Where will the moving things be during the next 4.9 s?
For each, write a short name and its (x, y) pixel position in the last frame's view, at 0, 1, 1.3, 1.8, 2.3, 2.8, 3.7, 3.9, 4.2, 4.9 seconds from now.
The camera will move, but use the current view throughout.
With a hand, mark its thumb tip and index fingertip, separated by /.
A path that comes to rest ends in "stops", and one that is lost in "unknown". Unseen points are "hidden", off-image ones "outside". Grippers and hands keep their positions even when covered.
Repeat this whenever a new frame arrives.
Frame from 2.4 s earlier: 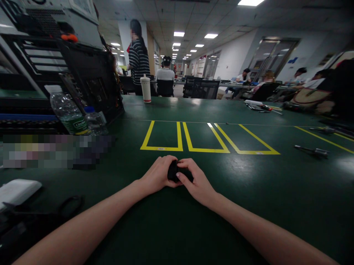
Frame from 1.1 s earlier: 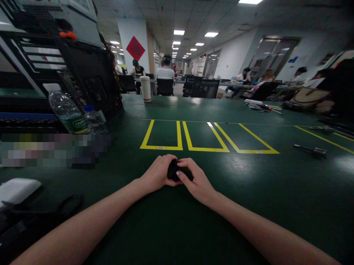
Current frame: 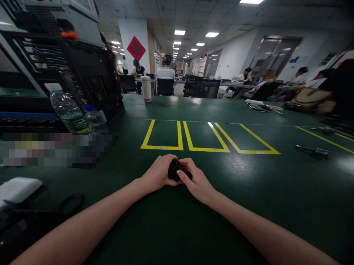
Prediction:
right hand: (180, 173)/(177, 165) (181, 174)/(178, 168) (180, 175)/(177, 164) (179, 173)/(176, 163) (173, 174)/(172, 165) stops

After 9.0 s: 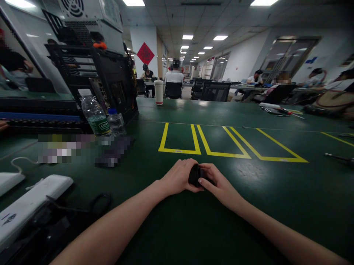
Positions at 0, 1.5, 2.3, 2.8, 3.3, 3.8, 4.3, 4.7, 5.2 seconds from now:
right hand: (201, 179)/(198, 167) (201, 179)/(198, 171) (201, 179)/(199, 168) (202, 178)/(198, 168) (202, 179)/(199, 168) (205, 178)/(201, 169) (208, 178)/(206, 174) (208, 185)/(206, 174) (206, 184)/(204, 173)

